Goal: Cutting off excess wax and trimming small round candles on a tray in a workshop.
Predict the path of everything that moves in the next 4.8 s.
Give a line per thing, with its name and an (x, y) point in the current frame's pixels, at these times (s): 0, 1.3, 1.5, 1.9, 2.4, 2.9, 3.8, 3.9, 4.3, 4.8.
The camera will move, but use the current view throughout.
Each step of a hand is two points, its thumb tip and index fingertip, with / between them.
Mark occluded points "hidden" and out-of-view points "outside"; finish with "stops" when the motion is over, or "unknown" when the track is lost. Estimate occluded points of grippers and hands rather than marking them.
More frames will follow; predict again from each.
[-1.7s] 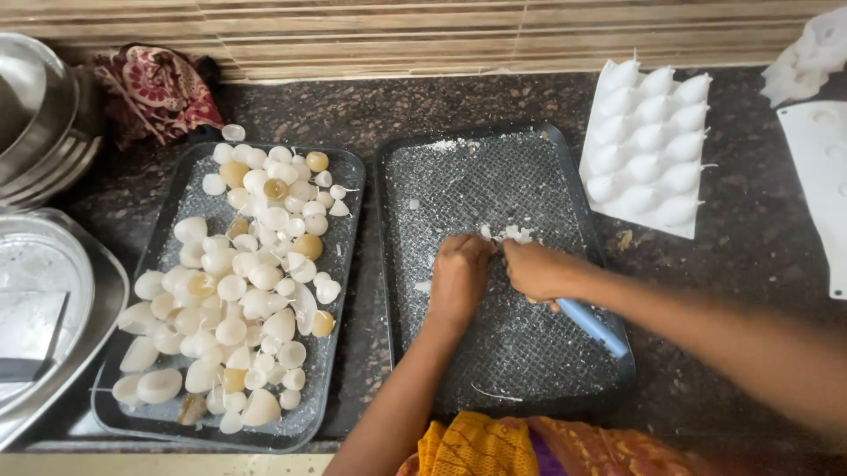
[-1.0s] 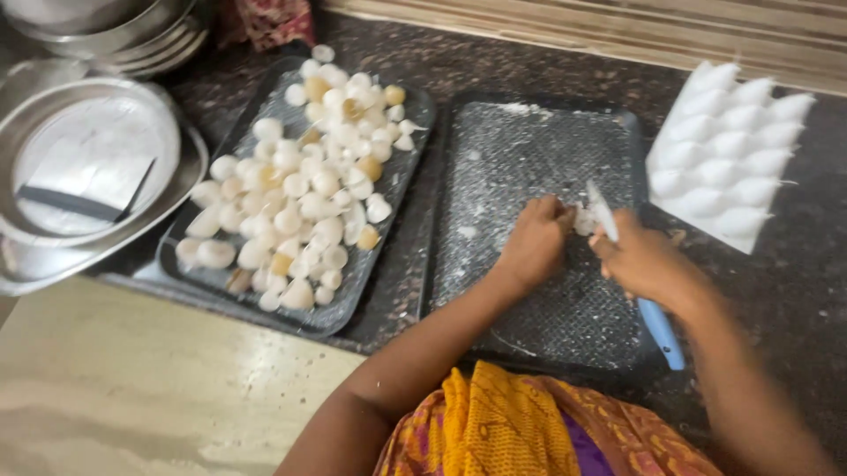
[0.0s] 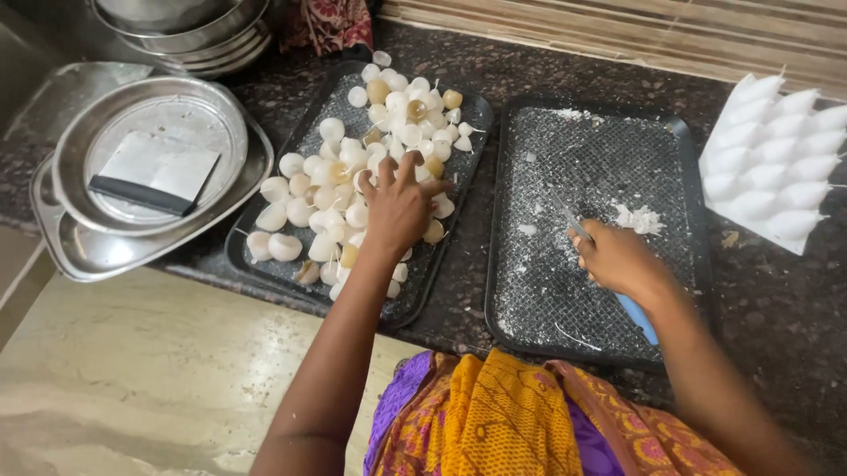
blue-handled knife: (610, 275) (650, 269) (641, 259) (650, 230) (647, 238) (613, 275) (648, 267) (647, 267) (650, 252) (635, 255)
small round white candle: (423, 175) (580, 214) (581, 214) (580, 215) (573, 215) (577, 206) stops
left hand: (435, 206)/(448, 187) (577, 218)/(583, 203) (576, 216)/(580, 206) (574, 219)/(581, 207) (571, 218)/(577, 210) (566, 217)/(579, 204) (572, 214)/(577, 205) stops
right hand: (575, 238)/(576, 237) (622, 242)/(620, 247) (617, 240)/(619, 245) (626, 238)/(646, 248) (611, 238)/(624, 248) (584, 245)/(587, 235) (624, 249)/(611, 229) (624, 250)/(616, 238) (622, 241)/(635, 256) (601, 242)/(613, 249)

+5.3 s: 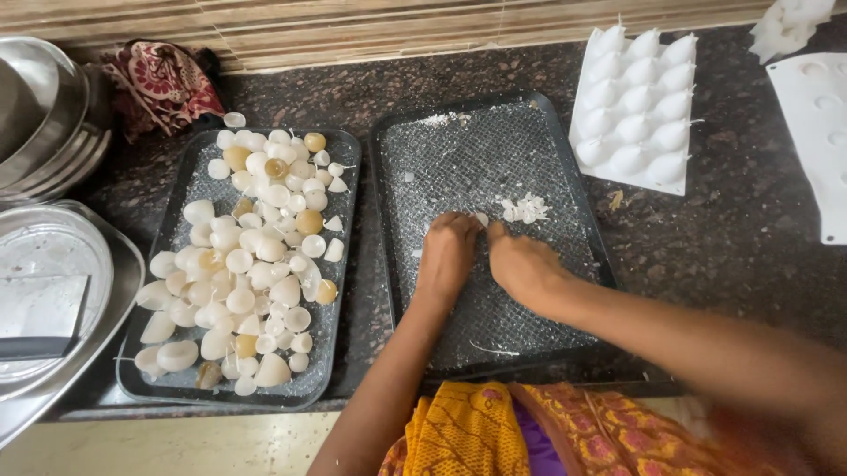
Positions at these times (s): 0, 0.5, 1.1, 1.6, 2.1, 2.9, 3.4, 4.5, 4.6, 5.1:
blue-handled knife: (536, 271) (544, 273) (547, 250) (564, 276) (546, 233) (538, 231) (569, 281) (434, 291) (467, 251) (506, 263)
left hand: (473, 227)/(475, 220) (479, 224)/(478, 223) (482, 230)/(476, 229) (483, 227)/(483, 221) (478, 227)/(481, 223) (477, 235)/(482, 229) (486, 229)/(487, 209) (302, 234)/(275, 211) (303, 212)/(297, 204) (323, 260)/(312, 235)
right hand: (500, 241)/(502, 242) (517, 247)/(516, 236) (515, 231)/(509, 228) (519, 244)/(524, 244) (537, 238)/(532, 226) (518, 236)/(534, 244) (526, 248)/(537, 253) (408, 266)/(387, 266) (437, 233)/(428, 225) (477, 250)/(479, 235)

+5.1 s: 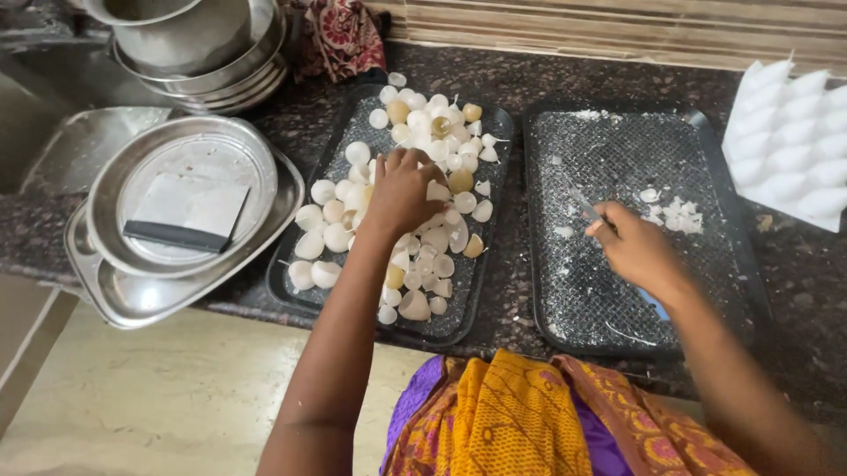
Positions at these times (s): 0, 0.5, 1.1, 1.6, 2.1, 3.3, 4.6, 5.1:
blue-handled knife: (619, 249) (627, 244) (676, 249) (698, 249) (715, 235) (682, 147) (677, 276) (687, 259)
small round white candle: hidden hidden (520, 175) (611, 230) (611, 224) (624, 219) (608, 227) (612, 223)
left hand: (446, 209)/(441, 184) (426, 206)/(441, 200) (511, 179)/(512, 174) (622, 246)/(616, 228) (601, 224)/(610, 221) (598, 227)/(612, 218) (618, 236)/(604, 226) (621, 236)/(609, 231)
right hand: (594, 229)/(593, 219) (604, 222)/(598, 207) (663, 230)/(646, 219) (678, 243)/(675, 243) (671, 229)/(664, 228) (654, 191)/(669, 201) (660, 259)/(667, 267) (666, 247)/(666, 249)

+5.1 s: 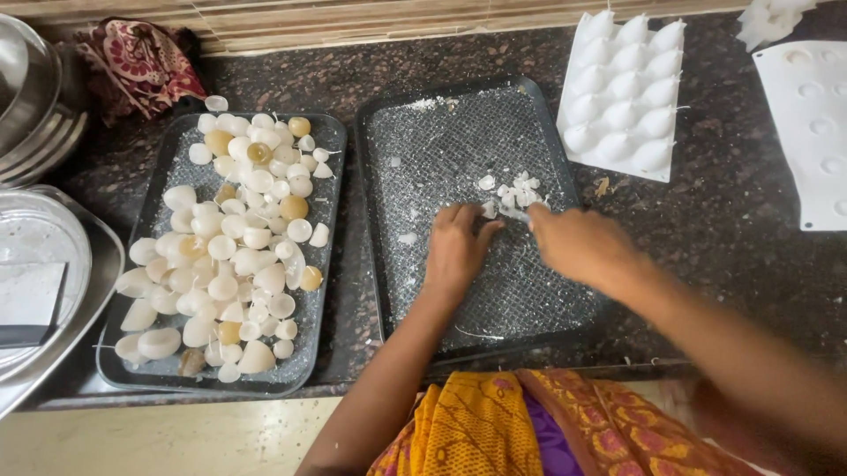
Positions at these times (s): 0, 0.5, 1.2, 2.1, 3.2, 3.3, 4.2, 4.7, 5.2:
blue-handled knife: (562, 238) (566, 232) (571, 224) (569, 230) (591, 237) (594, 240) (525, 233) (540, 207) (574, 218)
small round white candle: (488, 210) (488, 204) (486, 201) (486, 200) (510, 205) (512, 208) hidden hidden hidden
small round white candle: hidden hidden hidden hidden hidden hidden hidden (375, 224) (482, 219)
left hand: (498, 223)/(487, 220) (484, 213)/(485, 209) (486, 213)/(485, 207) (486, 213)/(485, 209) (510, 214)/(505, 201) (513, 215)/(504, 203) (287, 259)/(288, 247) (380, 230)/(366, 217) (481, 227)/(481, 209)
right hand: (539, 230)/(543, 229) (536, 224)/(537, 220) (538, 212)/(523, 202) (527, 219)/(527, 217) (560, 222)/(563, 231) (563, 229)/(563, 231) (503, 225)/(511, 216) (520, 200)/(529, 203) (544, 213)/(555, 220)

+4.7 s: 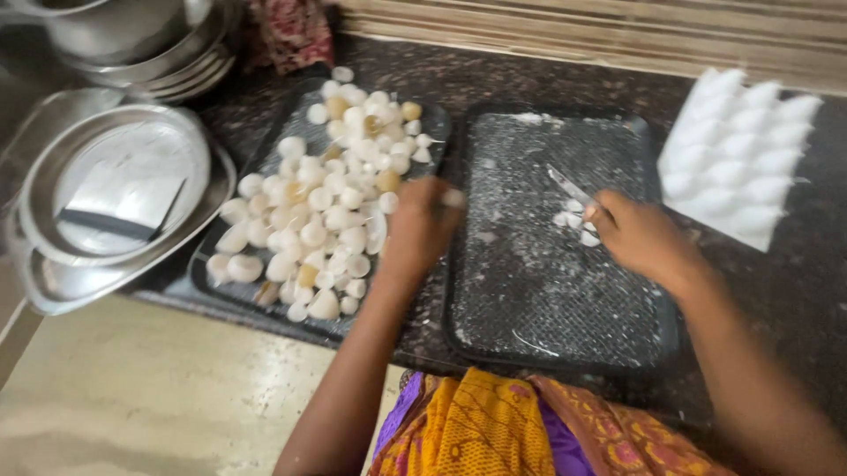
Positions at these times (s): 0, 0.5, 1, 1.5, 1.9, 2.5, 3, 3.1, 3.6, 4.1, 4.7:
blue-handled knife: (611, 222) (644, 241) (654, 225) (618, 204) (620, 219) (605, 279) (614, 272) (615, 270) (640, 251) (633, 238) (619, 230)
small round white candle: (453, 198) (549, 222) (552, 216) (552, 215) (551, 213) (551, 212) (553, 209) (555, 211) (542, 206) stops
left hand: (456, 205)/(447, 190) (547, 230)/(551, 212) (546, 226)/(549, 214) (536, 228)/(542, 220) (535, 227)/(542, 220) (540, 216)/(547, 204) (528, 215)/(552, 189) (531, 212)/(561, 199) (545, 211)/(540, 197) (541, 207)/(542, 195) (541, 211)/(544, 202)
right hand: (593, 211)/(600, 217) (614, 229)/(623, 239) (612, 232)/(604, 230) (573, 226)/(580, 227) (566, 229)/(572, 230) (577, 261)/(584, 268) (592, 244)/(599, 255) (596, 250)/(599, 263) (600, 225)/(606, 229) (585, 226)/(594, 225) (596, 224)/(604, 233)

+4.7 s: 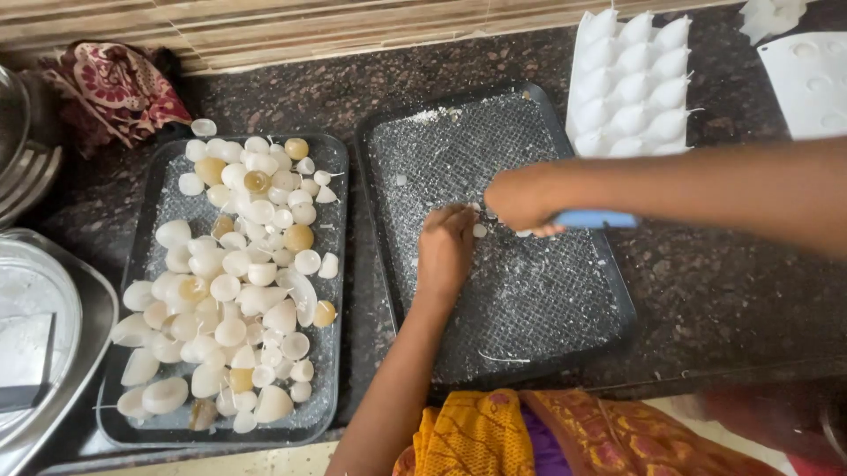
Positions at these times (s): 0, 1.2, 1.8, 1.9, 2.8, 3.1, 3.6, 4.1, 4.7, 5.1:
blue-handled knife: (553, 216) (571, 265) (610, 237) (587, 232) (535, 237) (535, 242) (572, 208) (595, 249) (578, 224) (549, 217)
small round white candle: (474, 209) (471, 217) (504, 226) hidden hidden hidden hidden hidden hidden hidden
small round white candle: hidden hidden hidden hidden hidden hidden (429, 172) (491, 224) (492, 223) (484, 214)
left hand: (472, 217)/(473, 207) (468, 223)/(466, 215) (509, 239)/(507, 214) (474, 245)/(488, 228) (300, 210)/(285, 209) (316, 183)/(300, 185) (432, 184)/(425, 156) (492, 228)/(494, 209) (486, 229)/(490, 213) (481, 226)/(483, 220)
right hand: (530, 216)/(541, 222) (524, 240)/(534, 252) (567, 211)/(570, 224) (542, 219)/(544, 219) (490, 239)/(511, 246) (486, 241)/(506, 246) (544, 199)/(544, 191) (543, 232)/(553, 242) (550, 228)/(557, 230) (524, 230)/(530, 230)

